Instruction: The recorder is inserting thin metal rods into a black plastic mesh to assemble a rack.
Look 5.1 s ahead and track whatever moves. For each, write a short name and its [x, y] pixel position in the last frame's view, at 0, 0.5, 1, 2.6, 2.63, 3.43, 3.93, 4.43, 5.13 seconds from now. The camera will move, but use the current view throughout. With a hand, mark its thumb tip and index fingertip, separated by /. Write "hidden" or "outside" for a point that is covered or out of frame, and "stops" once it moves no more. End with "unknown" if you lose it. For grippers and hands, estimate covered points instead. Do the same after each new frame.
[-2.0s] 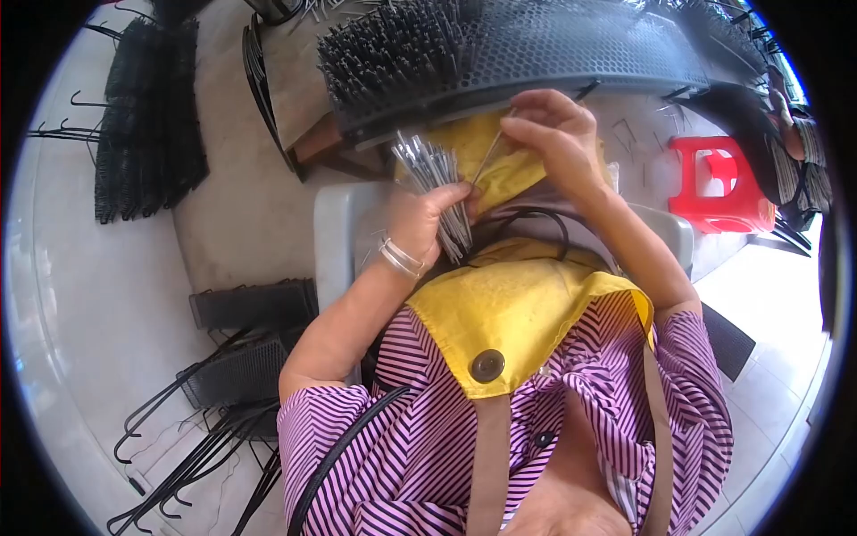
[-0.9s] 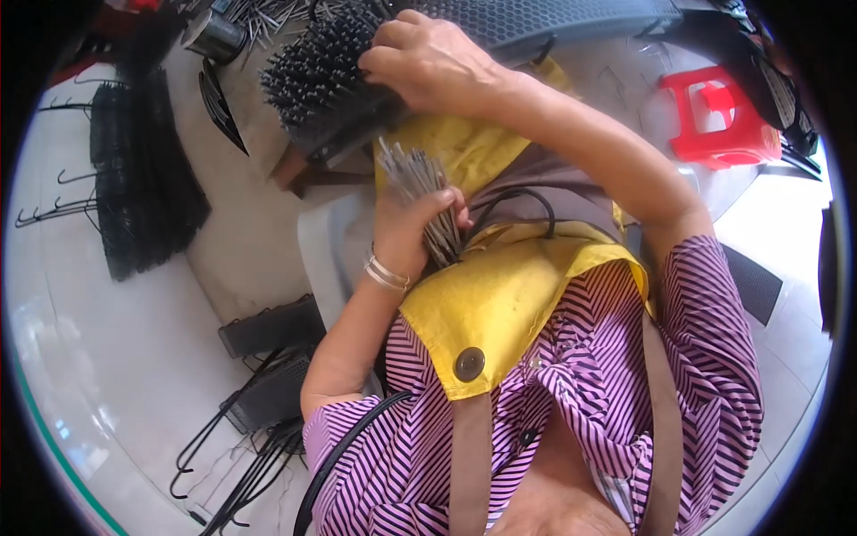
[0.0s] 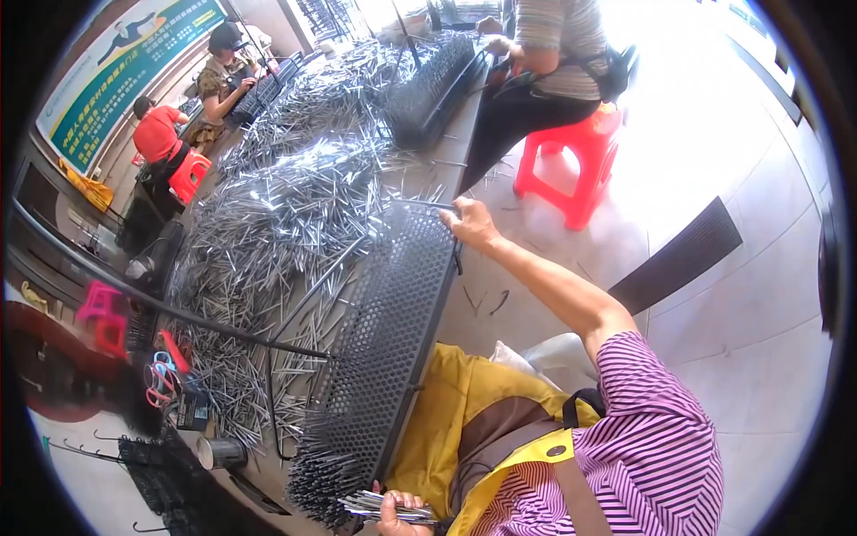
black perforated mesh rack: [386, 335] [377, 381] [347, 423] stops
large bundle of metal rods: [388, 509] [346, 527] [397, 497] [415, 486] stops
small bunch of metal rods: hidden hidden hidden [311, 381] [309, 381] [297, 385] [300, 381] [296, 393] [285, 401]
left hand: [390, 494]/[399, 501] [345, 517]/[339, 506] [408, 488]/[395, 474] [435, 481]/[430, 474] stops
right hand: [440, 214]/[456, 214] [444, 272]/[465, 267] [386, 480]/[394, 479] [305, 364]/[308, 359] [303, 366]/[306, 360] [293, 375]/[288, 363] [296, 372]/[293, 362] [294, 390]/[291, 382] [285, 409]/[281, 400]

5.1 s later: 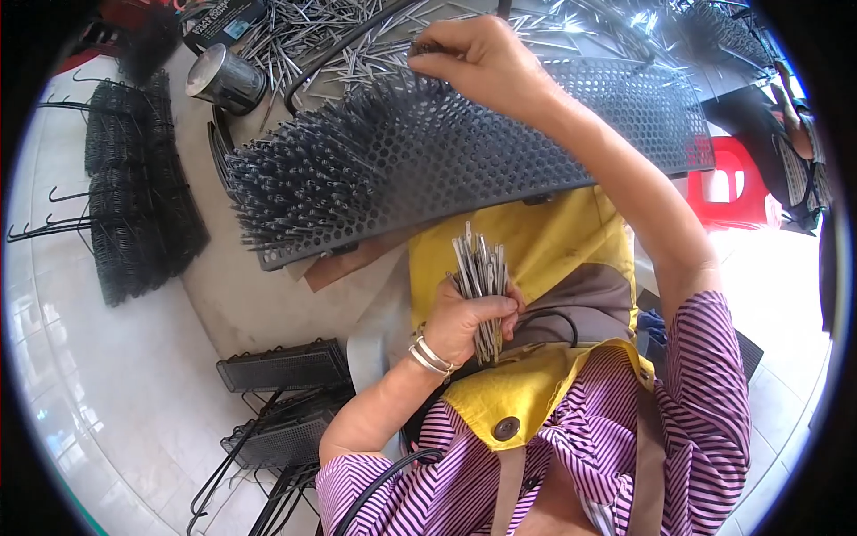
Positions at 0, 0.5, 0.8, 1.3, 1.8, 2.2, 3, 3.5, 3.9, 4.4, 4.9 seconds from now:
small bunch of metal rods: [428, 56] [442, 70] [442, 67] [391, 78] hidden hidden hidden hidden hidden hidden hidden
small bunch of metal rods: hidden hidden hidden hidden hidden hidden hidden [533, 256] [526, 70] [513, 43] [499, 48]
left hand: [515, 304]/[512, 292] [514, 302]/[511, 287] [513, 297]/[512, 287] [514, 295]/[516, 288] [511, 282]/[512, 269] [507, 278]/[508, 264] [513, 299]/[525, 274] [501, 285]/[503, 266] [504, 292]/[505, 279] stops
right hand: [420, 64]/[418, 51] [433, 59]/[430, 48] [442, 64]/[444, 48] [392, 76]/[391, 59] [386, 56]/[404, 49] [405, 40]/[423, 41] [516, 261]/[515, 272] [540, 227]/[541, 234] [552, 50]/[547, 41] [527, 31]/[526, 21] [501, 47]/[502, 30]

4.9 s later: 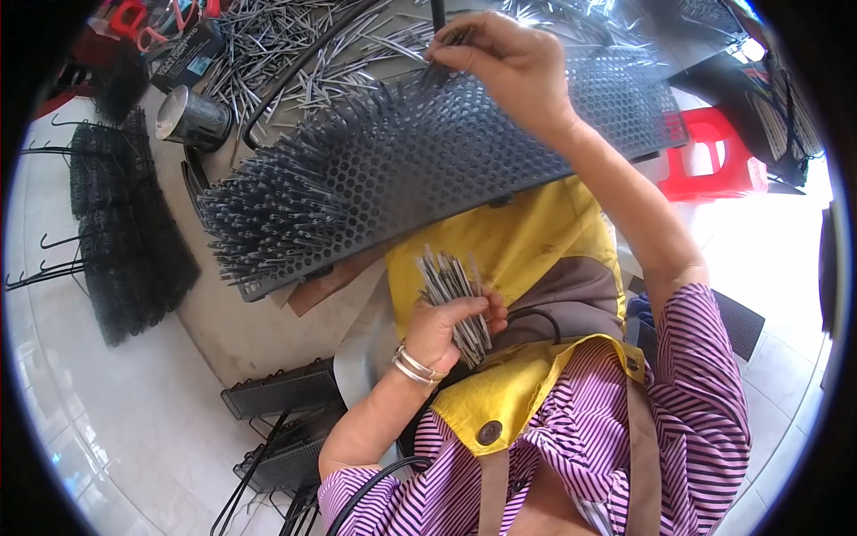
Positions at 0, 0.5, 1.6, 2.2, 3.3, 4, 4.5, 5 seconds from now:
small bunch of metal rods: [443, 56] [436, 66] [423, 63] [396, 50] hidden hidden hidden hidden
small bunch of metal rods: hidden hidden hidden hidden hidden [499, 258] [472, 87] [415, 77]
left hand: [481, 301]/[485, 290] [481, 302]/[486, 291] [482, 305]/[485, 293] [490, 307]/[497, 298] [483, 288]/[489, 281] stops
right hand: [445, 55]/[444, 37] [436, 62]/[434, 48] [426, 65]/[434, 54] [405, 60]/[406, 54] [434, 74]/[447, 68] [499, 242]/[498, 240] [490, 67]/[491, 62] [420, 66]/[422, 55]

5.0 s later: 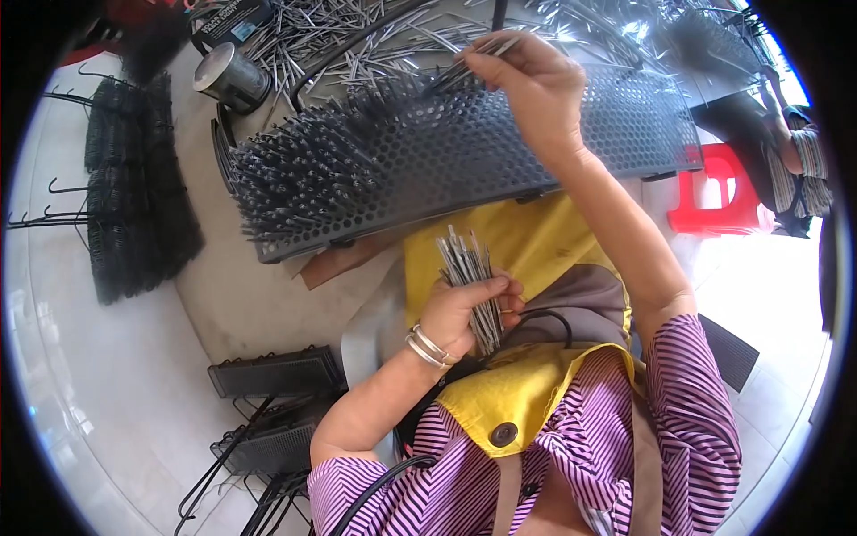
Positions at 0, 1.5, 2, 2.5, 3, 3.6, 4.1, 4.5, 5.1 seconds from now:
large bundle of metal rods: [473, 289] [477, 291] [473, 287] [472, 286] [371, 152] [253, 11] [317, 97] [381, 186] [458, 297]
small bunch of metal rods: [469, 67] [409, 69] [395, 67] hidden hidden hidden hidden hidden hidden
left hand: [499, 280]/[506, 276] [503, 281]/[513, 282] [498, 277]/[506, 276] [500, 282]/[506, 275] [301, 2]/[304, 20] outside/[304, 0] outside outside/[295, 9] [484, 297]/[495, 281]
right hand: [476, 58]/[478, 49] [407, 60]/[421, 54] [404, 63]/[419, 58] [443, 77]/[435, 71] [390, 385]/[390, 383] [398, 433]/[392, 438] [400, 447]/[396, 450] [414, 468]/[415, 473] [494, 223]/[483, 229]

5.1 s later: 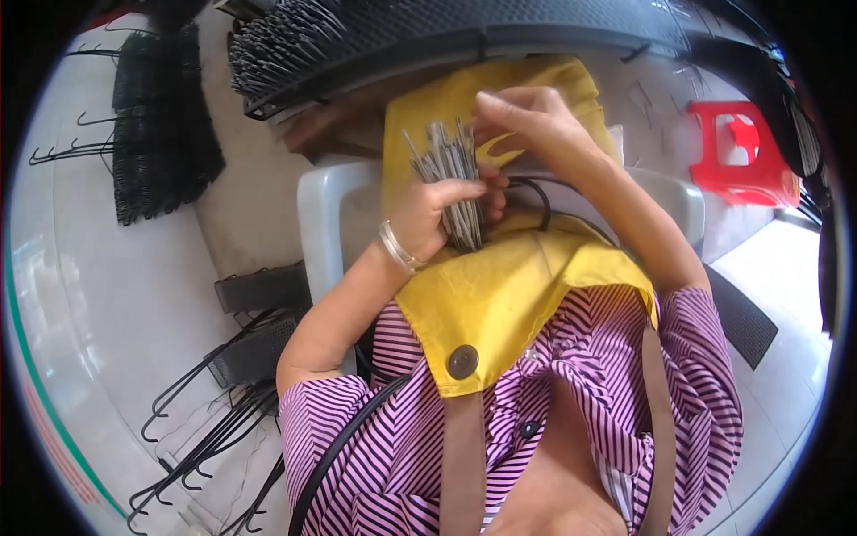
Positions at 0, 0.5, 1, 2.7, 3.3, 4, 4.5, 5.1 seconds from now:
large bundle of metal rods: [453, 185] [459, 193] [453, 165] [458, 182] stops
small bunch of metal rods: hidden hidden [509, 148] outside outside outside outside outside
left hand: [480, 186]/[495, 174] [495, 198]/[501, 178] [486, 152]/[497, 149] [486, 170]/[494, 172] stops
right hand: [488, 97]/[484, 118] [481, 166]/[480, 166] [511, 115]/[514, 115] outside outside outside outside outside

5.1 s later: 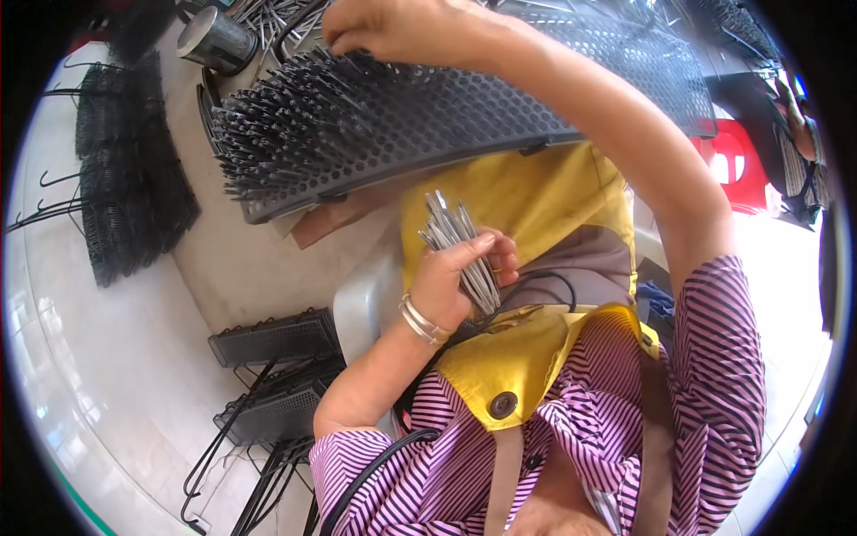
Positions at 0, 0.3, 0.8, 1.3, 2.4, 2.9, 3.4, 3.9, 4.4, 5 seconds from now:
small bunch of metal rods: hidden hidden hidden hidden [526, 47] [480, 19] [461, 18] [414, 10] [404, 16] outside
right hand: [353, 44]/[352, 33] [352, 34]/[359, 17] [393, 29]/[406, 20] [462, 166]/[478, 157] [557, 18]/[550, 17] outside outside [414, 7]/[439, 1] [412, 10]/[425, 2] [400, 4]/[400, 0]

